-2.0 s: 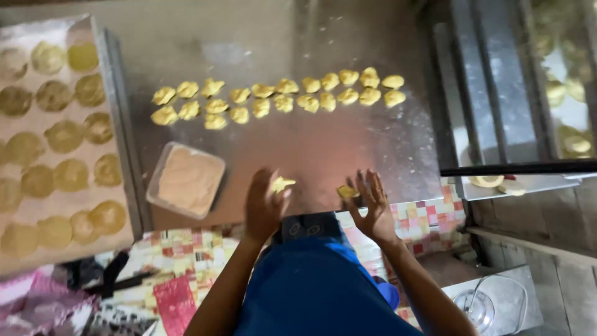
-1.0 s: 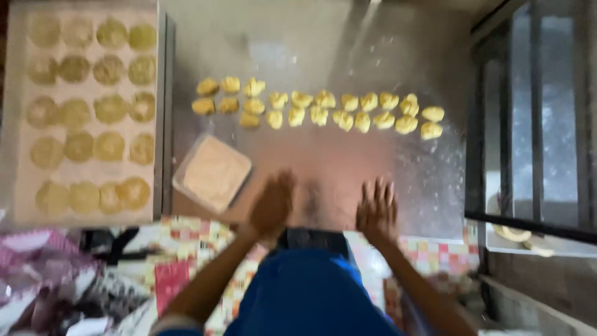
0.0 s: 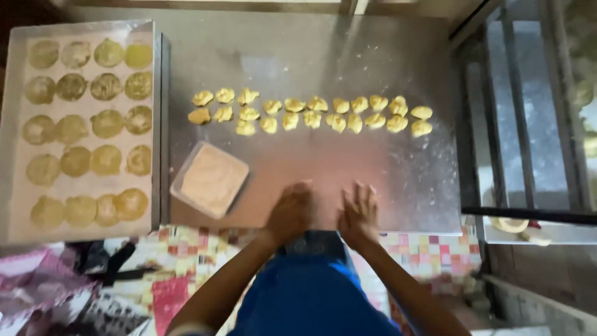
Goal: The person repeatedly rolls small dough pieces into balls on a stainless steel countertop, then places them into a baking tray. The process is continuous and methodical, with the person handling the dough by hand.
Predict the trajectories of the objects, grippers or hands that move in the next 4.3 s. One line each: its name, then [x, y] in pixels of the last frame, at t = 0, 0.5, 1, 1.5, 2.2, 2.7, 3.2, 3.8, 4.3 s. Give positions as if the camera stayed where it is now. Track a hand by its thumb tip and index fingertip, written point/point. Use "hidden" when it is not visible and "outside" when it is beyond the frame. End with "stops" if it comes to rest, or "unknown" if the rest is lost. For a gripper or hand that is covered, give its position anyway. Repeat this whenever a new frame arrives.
left hand: [304, 199]/[308, 181] [299, 183]/[302, 168] [310, 200]/[311, 181] [294, 179]/[294, 166] [295, 187]/[293, 175] [316, 196]/[318, 184] [296, 190]/[296, 180] [308, 187]/[309, 178] [297, 193]/[297, 185]
right hand: [344, 200]/[346, 179] [356, 178]/[356, 163] [338, 199]/[337, 181] [367, 173]/[354, 161] [354, 186]/[352, 171] [334, 194]/[333, 179] [349, 187]/[348, 175] [336, 182]/[334, 165] [345, 197]/[340, 193]

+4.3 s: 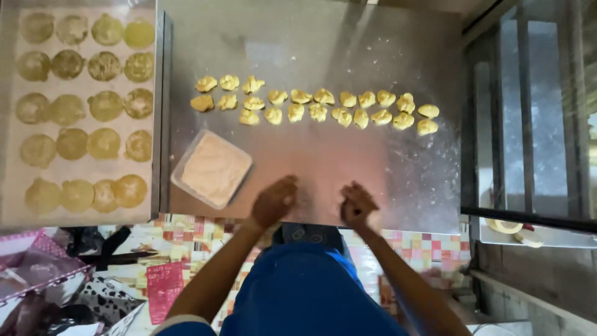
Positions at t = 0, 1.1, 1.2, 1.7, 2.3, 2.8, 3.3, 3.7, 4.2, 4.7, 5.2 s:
left hand: [298, 189]/[298, 181] [301, 200]/[300, 190] [309, 185]/[309, 176] [292, 189]/[291, 176] [300, 185]/[301, 174] [299, 195]/[298, 184] [311, 187]/[311, 176] [306, 185]/[304, 178] [301, 197]/[302, 188] [310, 187]/[310, 180] [295, 190]/[296, 182]
right hand: [346, 194]/[342, 191] [335, 205]/[329, 189] [331, 179]/[325, 169] [344, 190]/[344, 175] [342, 176]/[338, 166] [336, 197]/[338, 178] [334, 178]/[331, 165] [341, 179]/[337, 168] [338, 193]/[337, 178] [332, 178]/[332, 161] [345, 190]/[342, 175]

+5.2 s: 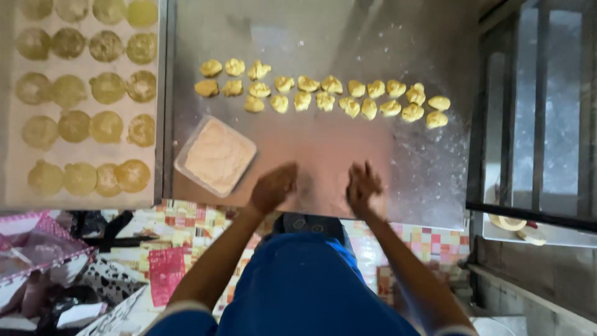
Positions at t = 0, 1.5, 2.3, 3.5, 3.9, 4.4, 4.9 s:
left hand: [298, 178]/[300, 170] [306, 189]/[305, 182] [311, 182]/[315, 173] [293, 184]/[300, 170] [273, 187]/[273, 183] [280, 197]/[278, 191] [290, 190]/[289, 178]
right hand: [348, 180]/[346, 164] [334, 186]/[331, 178] [327, 175]/[325, 159] [343, 180]/[343, 163] [438, 204]/[437, 196] [371, 219]/[369, 211] [341, 194]/[341, 186]

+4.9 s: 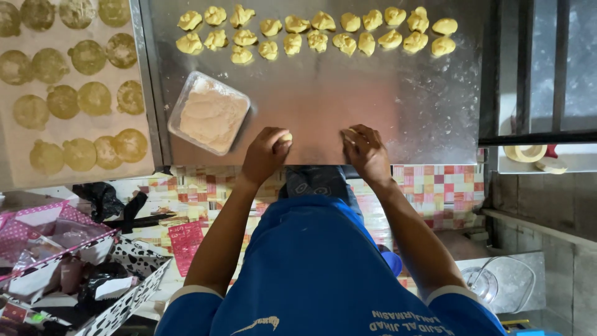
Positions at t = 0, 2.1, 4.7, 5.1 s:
left hand: [290, 142]/[288, 130] [312, 139]/[312, 127] [324, 132]/[324, 121] [317, 126]/[317, 116]
right hand: [344, 139]/[343, 130] [364, 130]/[362, 114] [344, 114]/[339, 107] [344, 110]/[342, 101]

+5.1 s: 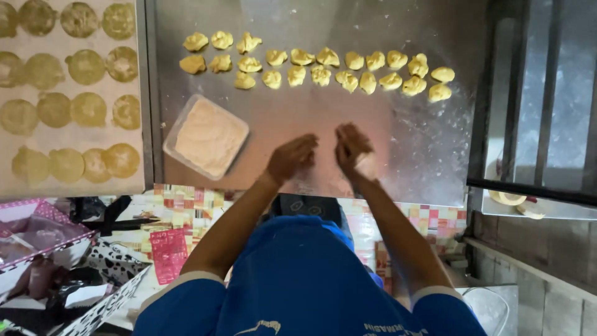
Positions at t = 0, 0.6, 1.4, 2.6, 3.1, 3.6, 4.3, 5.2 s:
left hand: [313, 156]/[314, 146] [316, 169]/[318, 159] [314, 157]/[315, 149] [298, 159]/[299, 149] [311, 161]/[314, 152] [297, 161]/[301, 152] [270, 170]/[266, 167] [279, 165]/[276, 154]
right hand: [341, 144]/[339, 136] [331, 166]/[329, 148] [347, 147]/[338, 136] [351, 156]/[349, 138] [332, 157]/[328, 142] [349, 152]/[347, 134] [421, 206]/[425, 198] [369, 166]/[373, 157]

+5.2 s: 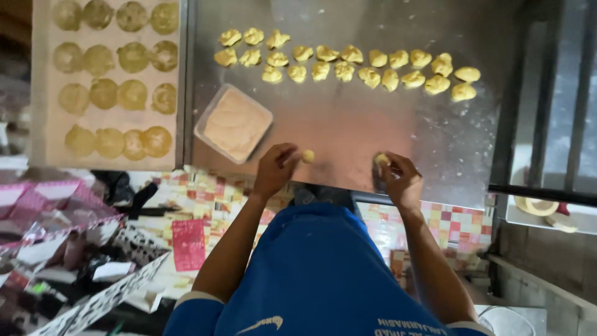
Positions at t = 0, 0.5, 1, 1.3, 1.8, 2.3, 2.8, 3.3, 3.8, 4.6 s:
small yellow dough piece: [307, 156] [304, 155] [236, 115] [241, 117] [244, 118] stops
small yellow dough piece: [382, 160] [385, 146] [303, 132] [254, 120] [260, 124] stops
small yellow dough piece: [467, 74] [467, 74] [467, 74] [467, 74] [467, 74] [467, 74] [481, 68] [308, 167] hidden hidden
small yellow dough piece: [463, 92] [463, 92] [463, 92] [463, 92] [463, 92] [457, 99] [469, 121] [383, 176] hidden hidden
left hand: [295, 159]/[293, 148] [306, 161]/[307, 149] [238, 122]/[236, 111] [245, 129]/[246, 114] [248, 110]/[249, 98] [430, 87]/[438, 80] [472, 76]/[484, 66] [313, 181]/[307, 161] [321, 176]/[321, 153] [328, 173]/[329, 151]
right hand: [383, 165]/[388, 156] [388, 140]/[391, 134] [300, 134]/[305, 120] [257, 127]/[254, 119] [306, 115]/[310, 105] [448, 109]/[460, 93] [470, 127]/[477, 120] [378, 195]/[386, 178] [372, 177]/[372, 155] [357, 170]/[364, 149]

